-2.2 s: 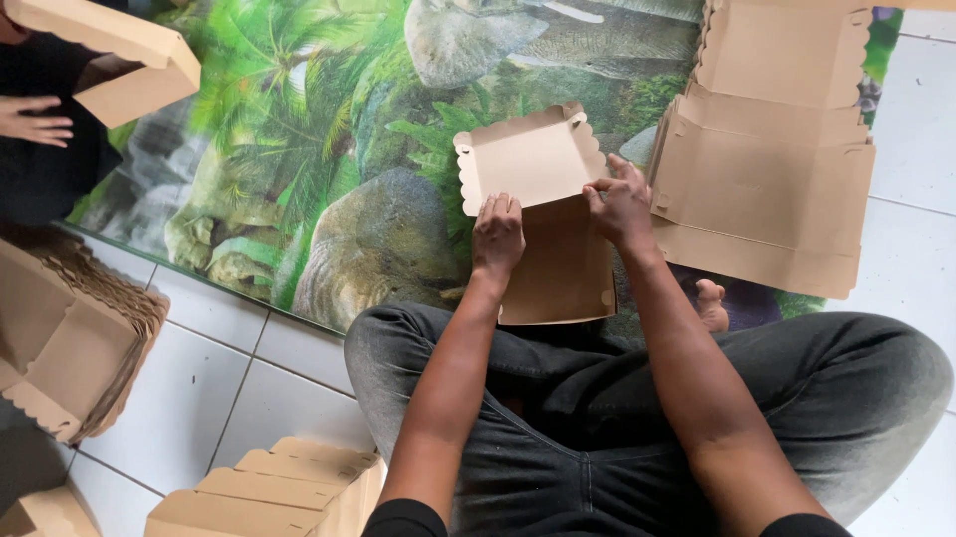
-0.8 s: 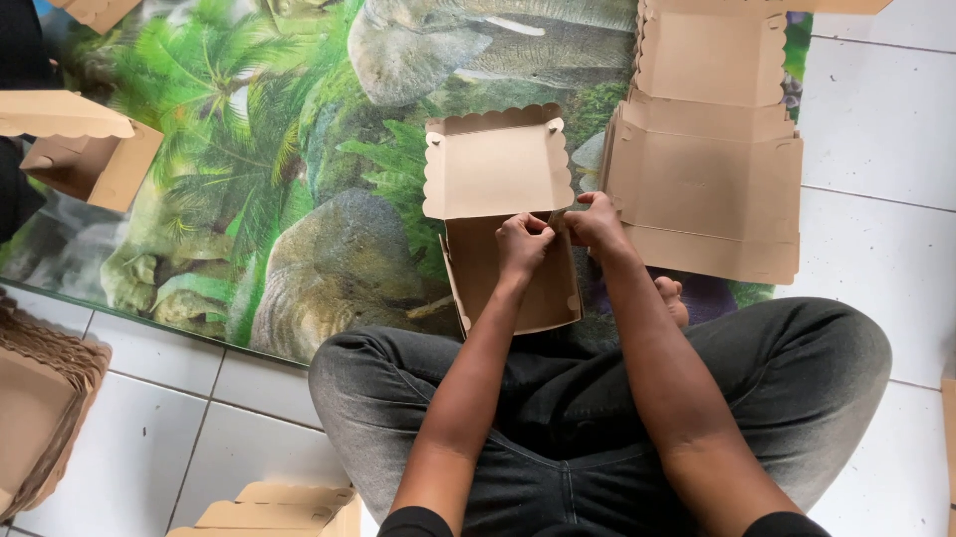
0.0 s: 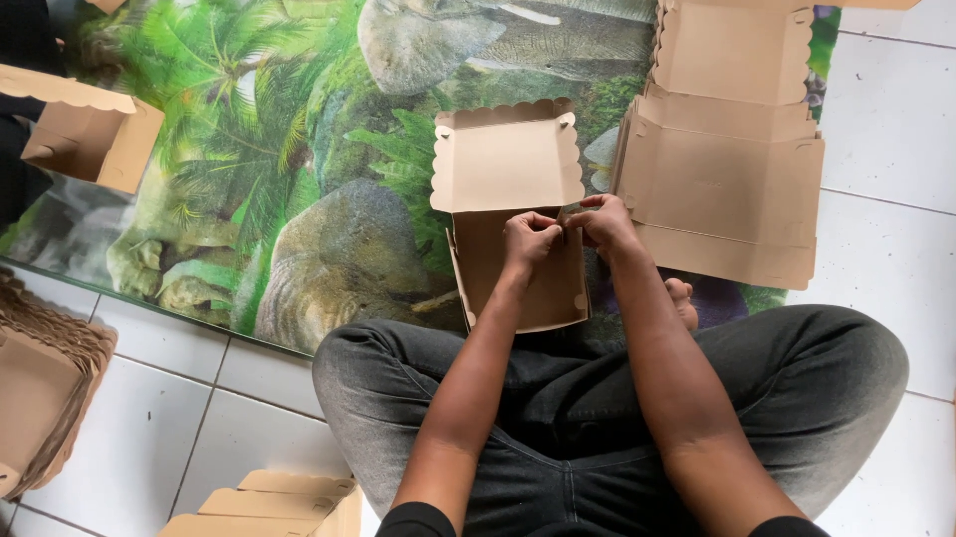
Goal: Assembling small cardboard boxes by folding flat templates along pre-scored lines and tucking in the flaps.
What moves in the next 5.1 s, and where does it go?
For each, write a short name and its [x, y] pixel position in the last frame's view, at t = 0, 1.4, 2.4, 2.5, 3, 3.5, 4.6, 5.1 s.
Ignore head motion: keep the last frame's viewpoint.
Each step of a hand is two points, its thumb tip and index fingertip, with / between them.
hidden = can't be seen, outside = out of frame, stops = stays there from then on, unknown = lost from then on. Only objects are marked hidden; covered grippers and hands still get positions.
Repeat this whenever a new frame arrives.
brown cardboard box with scalloped lid: [511, 216] [509, 217] [510, 212] [509, 212] [517, 219] [519, 215] [540, 219] [540, 220]
left hand: [559, 228]/[558, 225] [568, 225]/[563, 219] [419, 202]/[418, 205] [412, 209]/[407, 213] [462, 201]/[455, 203] [479, 218]/[468, 210] [475, 234]/[474, 222] [480, 240]/[478, 229]
right hand: [566, 224]/[580, 204] [566, 217]/[568, 218] [561, 223]/[562, 215] [553, 224]/[562, 211] [555, 189]/[607, 179] [472, 242]/[480, 234] [490, 233]/[489, 229] [492, 233]/[489, 231]

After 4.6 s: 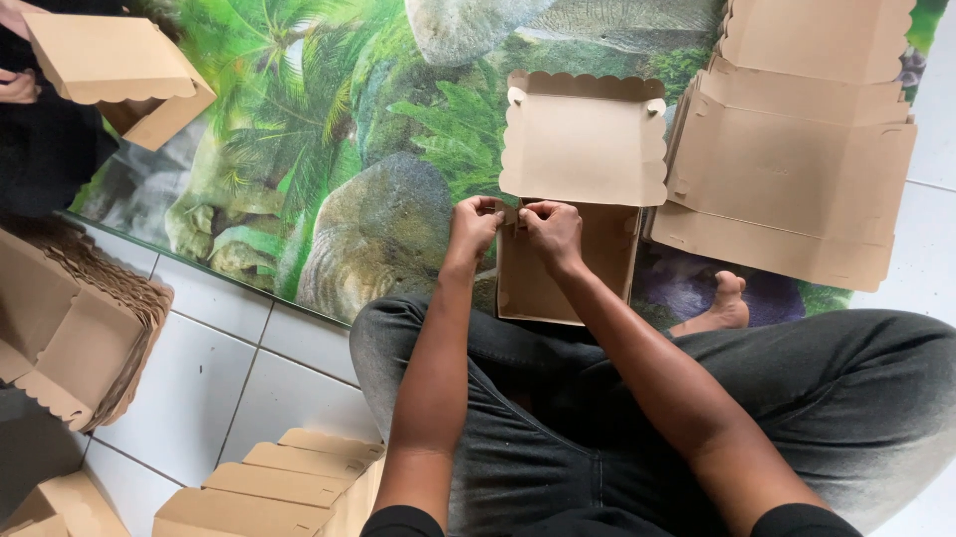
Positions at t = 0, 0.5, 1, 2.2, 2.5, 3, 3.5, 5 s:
brown cardboard box with scalloped lid: [575, 201] [574, 201] [571, 202] [582, 204] [582, 205] [564, 192] [566, 177] [564, 198]
left hand: [506, 214]/[506, 201] [511, 220]/[508, 208] [507, 220]/[507, 207] [521, 220]/[515, 223] [513, 223]/[513, 231] [531, 186]/[473, 199] [498, 131]/[455, 106] [469, 122]/[464, 135]
right hand: [521, 213]/[520, 209] [523, 213]/[520, 211] [515, 220]/[510, 210] [532, 222]/[537, 218] [529, 236]/[529, 226] [647, 142]/[660, 123] [637, 123]/[670, 96] [644, 101]/[668, 99]

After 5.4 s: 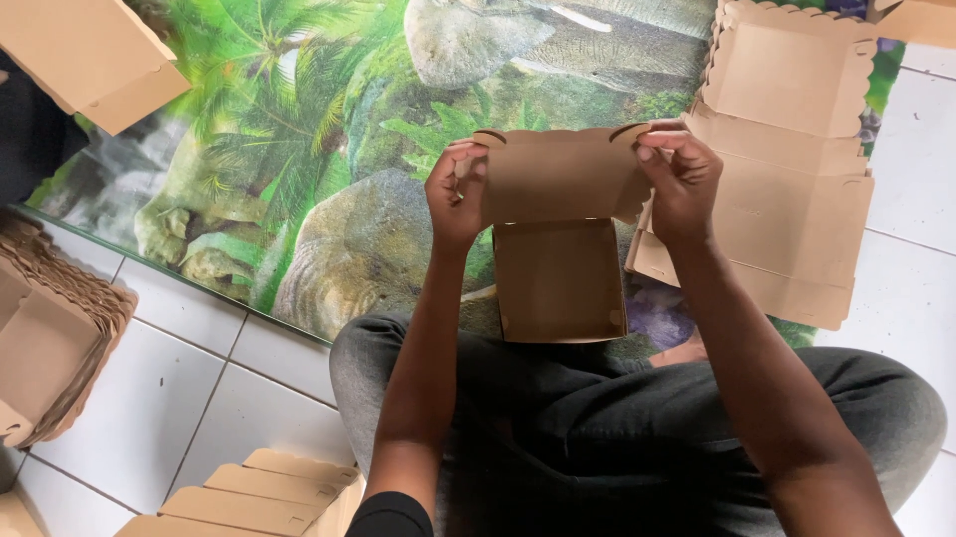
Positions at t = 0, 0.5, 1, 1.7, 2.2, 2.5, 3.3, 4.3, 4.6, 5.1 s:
left hand: [482, 157]/[484, 156] [494, 153]/[489, 160] [510, 165]/[489, 137] [631, 153]/[632, 151] [634, 152]/[635, 156] [625, 153]/[624, 159] [632, 155]/[631, 160] [611, 159]/[621, 164] [628, 155]/[635, 156] [630, 151]/[626, 151]
right hand: [636, 146]/[643, 145] [641, 139]/[649, 143] [615, 156]/[645, 116] [643, 147]/[662, 121] [640, 151]/[657, 124] [640, 153]/[657, 126] [635, 151]/[661, 120] [633, 158]/[654, 125] [636, 155]/[661, 129] [639, 148]/[661, 129]

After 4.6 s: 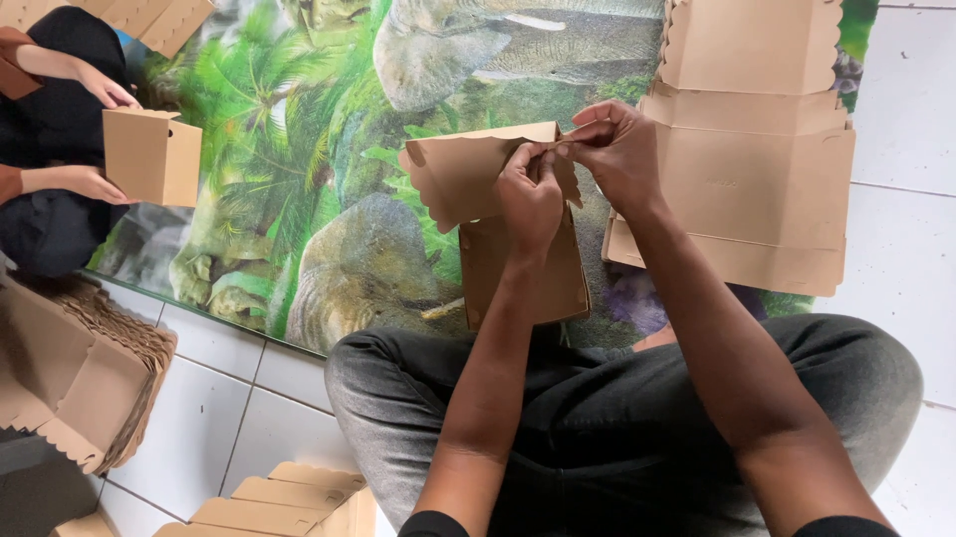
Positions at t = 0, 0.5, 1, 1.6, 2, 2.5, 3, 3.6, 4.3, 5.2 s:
brown cardboard box with scalloped lid: [505, 218] [505, 221] [501, 224] [499, 227] [499, 224] [501, 226] [495, 230] [493, 233] [500, 238] [468, 243]
left hand: [546, 151]/[554, 152] [546, 148]/[542, 148] [548, 159]/[548, 157] [549, 167]/[548, 163] [546, 176]/[553, 164] [542, 164]/[543, 159] [536, 163]/[539, 153] [529, 170]/[531, 172] [415, 217]/[409, 211] [398, 209]/[382, 199]
right hand: [553, 150]/[573, 122] [554, 143]/[571, 123] [563, 148]/[571, 129] [558, 151]/[575, 137] [556, 160]/[561, 128] [549, 167]/[543, 137] [551, 166]/[543, 135] [537, 160]/[532, 138] [571, 144]/[562, 145] [410, 205]/[406, 193]

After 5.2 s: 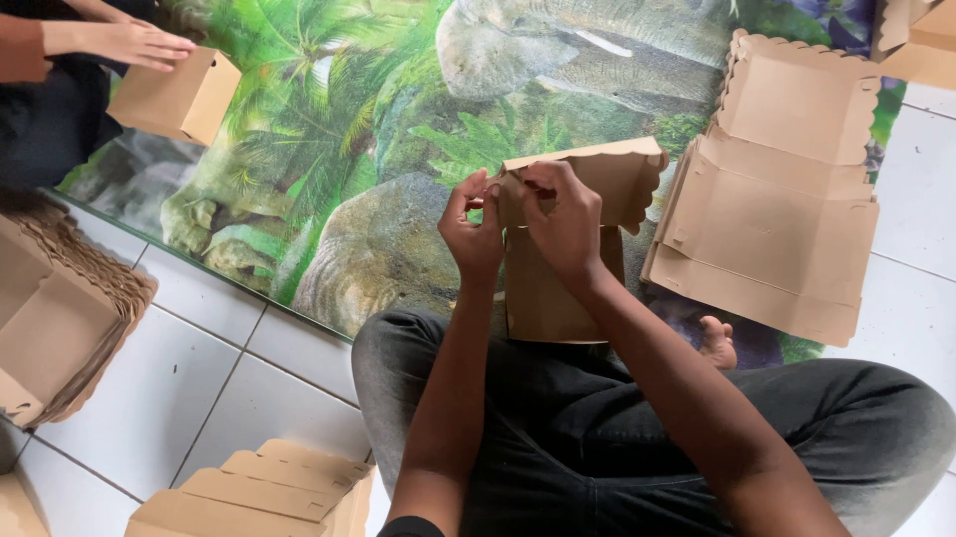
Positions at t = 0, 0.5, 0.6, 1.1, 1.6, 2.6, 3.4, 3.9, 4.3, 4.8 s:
brown cardboard box with scalloped lid: [569, 234] [550, 226] [550, 226] [552, 223] [554, 223] [562, 228] [564, 225] [567, 228] stops
left hand: [497, 187]/[485, 173] [486, 181]/[472, 162] [491, 181]/[475, 162] [496, 180]/[472, 166] [494, 182]/[478, 169] [499, 186]/[476, 171] [499, 186]/[497, 190] [498, 191]/[498, 194] [493, 190]/[493, 194] [506, 194]/[507, 202]
right hand: [520, 185]/[527, 171] [511, 183]/[516, 164] [513, 184]/[520, 169] [506, 184]/[516, 168] [506, 189]/[517, 175] [501, 189]/[517, 181] [508, 187]/[510, 182] [512, 192]/[522, 195] stops

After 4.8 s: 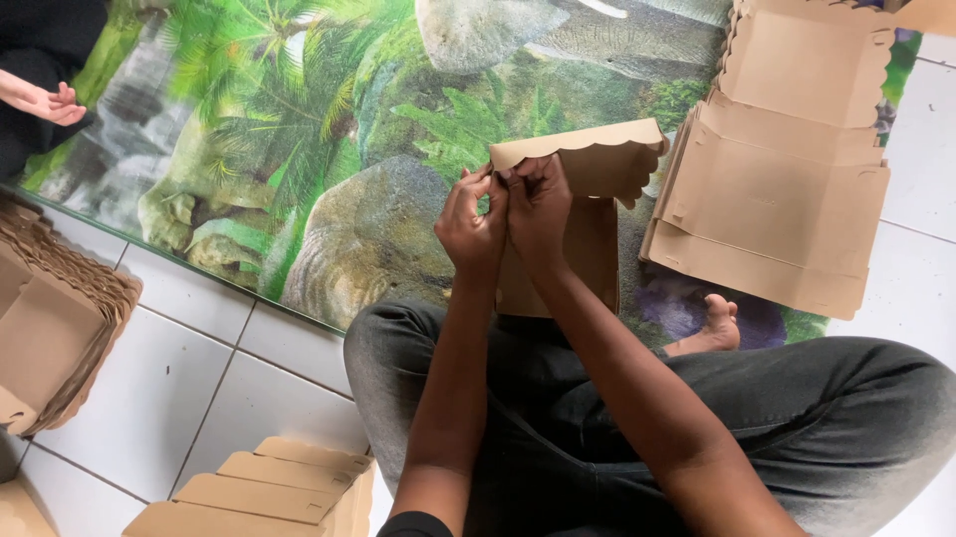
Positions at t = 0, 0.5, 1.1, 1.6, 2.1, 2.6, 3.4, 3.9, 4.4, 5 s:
brown cardboard box with scalloped lid: [566, 212] [574, 217] [573, 221] [572, 229] [575, 237] [578, 245] [568, 235] [567, 237] [570, 241] [558, 240]
left hand: [496, 175]/[497, 183] [493, 175]/[486, 173] [497, 173]/[474, 143] [488, 181]/[491, 178] [497, 192]/[501, 198] [518, 320]/[487, 252] [527, 264]/[507, 272] [524, 269]/[495, 270] [524, 241]/[489, 222] [512, 219]/[506, 210]
right hand: [509, 170]/[518, 176] [650, 180]/[689, 163] [642, 169]/[655, 128] [657, 170]/[657, 143] [655, 185]/[657, 171] [655, 281]/[651, 242] [627, 263]/[644, 258] [617, 280]/[634, 271] [614, 241]/[641, 212] [611, 225]/[618, 201]

